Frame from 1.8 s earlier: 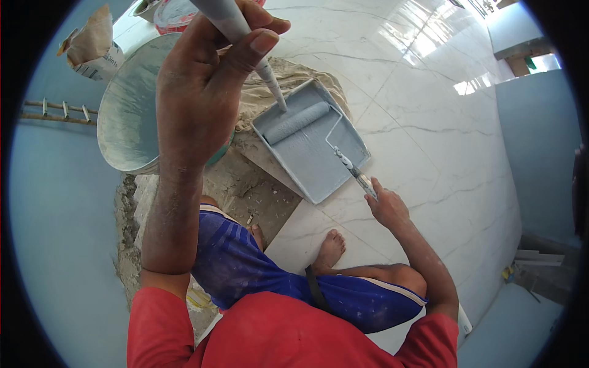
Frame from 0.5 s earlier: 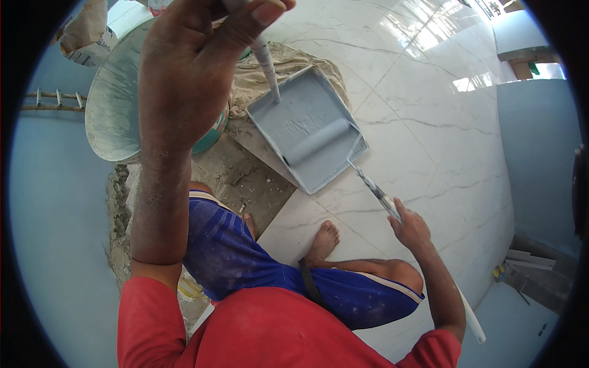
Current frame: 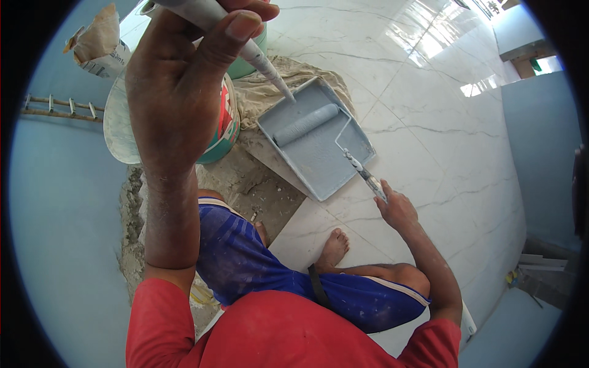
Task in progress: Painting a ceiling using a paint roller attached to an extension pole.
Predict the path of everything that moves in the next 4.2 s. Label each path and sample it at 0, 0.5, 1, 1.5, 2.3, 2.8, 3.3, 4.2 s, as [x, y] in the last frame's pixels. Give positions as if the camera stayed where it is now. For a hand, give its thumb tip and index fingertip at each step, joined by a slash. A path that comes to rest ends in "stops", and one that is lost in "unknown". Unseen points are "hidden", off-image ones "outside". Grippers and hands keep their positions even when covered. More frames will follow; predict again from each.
paint roller on extension pole: [361, 170] [347, 153] [351, 161] [365, 177] [374, 183] [365, 184] [360, 194] [361, 193]
white pipe stirring stick: [250, 52] [256, 59] [253, 55] [257, 57] [262, 58] [256, 63] [193, 84] [228, 181]
left hand: [232, 16]/outside [253, 26]/[258, 7] [257, 25]/[259, 11] [248, 23]/[254, 10] [248, 27]/[241, 13] [233, 33]/[241, 11] [143, 73]/[158, 33] [179, 248]/[187, 244]
right hand: [379, 200]/[386, 181] [365, 181]/[372, 162] [367, 191]/[374, 170] [382, 210]/[390, 189] [394, 213]/[401, 193] [381, 215]/[388, 195] [368, 220]/[374, 202] [369, 222]/[376, 203]

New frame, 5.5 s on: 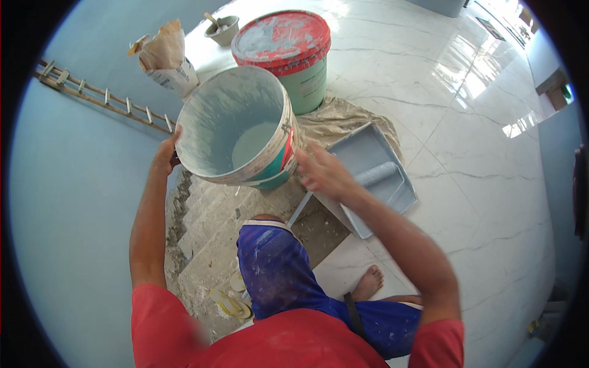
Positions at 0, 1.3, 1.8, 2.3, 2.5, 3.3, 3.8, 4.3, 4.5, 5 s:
open white and teal paint bucket: [237, 129] [311, 150] [312, 152] [312, 155] [313, 156] [306, 159] [302, 159] [285, 133] [260, 121] [245, 122]
left hand: [174, 125]/[187, 134] [228, 121]/[222, 115] [247, 129]/[240, 122] [262, 127]/[256, 119] [268, 127]/[261, 117] [281, 129]/[271, 118] [287, 130]/[276, 118] [199, 105]/[212, 110] [175, 105]/[188, 109] [178, 131]/[187, 130]
right hand: [298, 152]/[307, 148] [325, 170]/[307, 173] [332, 176]/[313, 177] [335, 180]/[317, 179] [337, 180]/[318, 179] [337, 184]/[318, 182] [338, 184]/[320, 180] [346, 153]/[326, 158] [322, 134]/[308, 141] [293, 137]/[303, 134]

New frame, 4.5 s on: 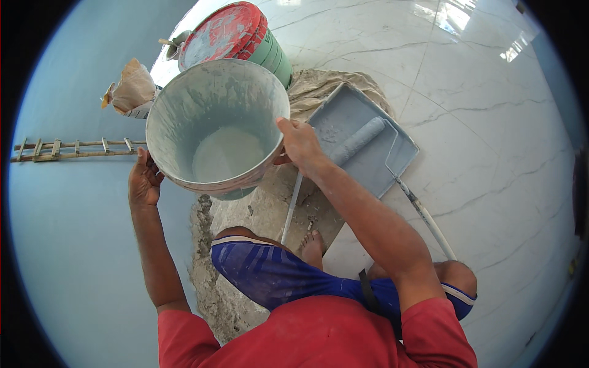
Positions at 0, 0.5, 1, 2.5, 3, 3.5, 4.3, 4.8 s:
white pipe stirring stick: [296, 191] [296, 191] [296, 191] [344, 192] [423, 176] [408, 173] [401, 172] [390, 179]
left hand: [140, 147]/[155, 144] [161, 162]/[170, 157] [239, 216]/[232, 211] [307, 210]/[316, 181] [359, 257]/[378, 223] [353, 265]/[374, 231] [360, 249]/[368, 234] [364, 252]/[373, 232]
right hand: [279, 119]/[272, 129] [249, 134]/[264, 125] [424, 226]/[432, 210] [346, 167]/[354, 153] [430, 176]/[428, 167] [430, 177]/[426, 169] [425, 175]/[420, 167] [414, 180]/[409, 172]

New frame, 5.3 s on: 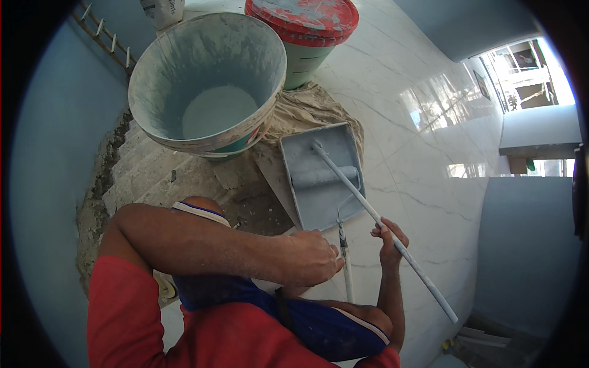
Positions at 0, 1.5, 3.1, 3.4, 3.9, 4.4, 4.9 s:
white pipe stirring stick: [379, 221] [387, 219] [392, 219] [391, 222] [393, 216] [379, 219] [380, 217]
left hand: [322, 274]/[327, 262] [320, 268]/[334, 249] stops
right hand: [386, 229]/[383, 221] [394, 225]/[391, 217] [396, 222]/[392, 214] [399, 229]/[396, 222] [397, 220]/[394, 212] [389, 227]/[386, 219] [388, 223]/[384, 215]

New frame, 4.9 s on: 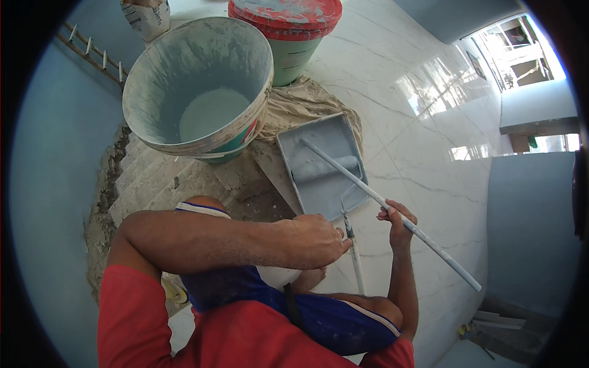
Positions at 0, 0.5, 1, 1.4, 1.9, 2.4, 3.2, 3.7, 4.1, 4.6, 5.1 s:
paint roller on extension pole: [350, 232] [350, 232] [350, 232] [350, 232] [346, 233] [362, 238] [376, 250] [363, 205] [377, 229] [391, 257] [385, 253]
white pipe stirring stick: [383, 203] [377, 200] [377, 205] [394, 218] [336, 58] [343, 73] [334, 109] [352, 70] [356, 73] [358, 77] [332, 107]
left hand: [329, 259]/[340, 241] [339, 257]/[349, 239] [338, 253]/[346, 234] [413, 227]/[442, 194] [364, 72]/[354, 50] [368, 77]/[359, 59] [366, 67]/[353, 50] [383, 79]/[363, 63] [380, 88]/[364, 67] [393, 94]/[374, 69] [363, 70]/[348, 51]
right hand: [392, 209]/[387, 201] [382, 207]/[378, 200] [381, 211]/[378, 204] [355, 180]/[363, 166] [345, 260]/[357, 255] [374, 277]/[383, 271] [394, 287]/[404, 272] [388, 249]/[397, 235] [399, 270]/[408, 253] [412, 295]/[420, 277] [407, 288]/[415, 272]

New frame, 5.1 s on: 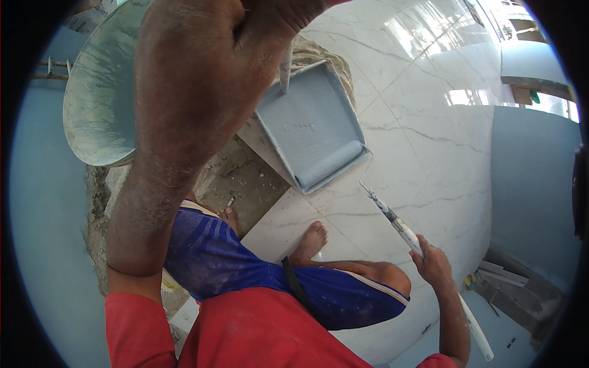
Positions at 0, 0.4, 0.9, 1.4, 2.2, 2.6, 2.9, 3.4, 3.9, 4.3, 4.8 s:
paint roller on extension pole: [387, 213] [374, 182] [363, 170] [359, 164] [339, 151] [341, 153] [349, 160] [355, 173] [359, 168] [354, 167] [361, 173]
white pipe stirring stick: [286, 63] [289, 60] [292, 56] [289, 47] [307, 32] [300, 43] [311, 46] [298, 43] [303, 43] [300, 45] outside
left hand: outside [355, 11]/outside outside outside outside [329, 13]/[312, 5] [345, 19]/[325, 9] [330, 7]/outside [335, 3]/outside [345, 2]/outside [368, 5]/outside
right hand: [413, 255]/[421, 236] [399, 228]/[408, 207] [390, 217]/[398, 198] [382, 211]/[392, 192] [353, 193]/[362, 177] [358, 197]/[369, 178] [368, 206]/[378, 186] [375, 218]/[385, 199] [381, 212]/[391, 195] [377, 214]/[388, 196] [385, 221]/[395, 200]

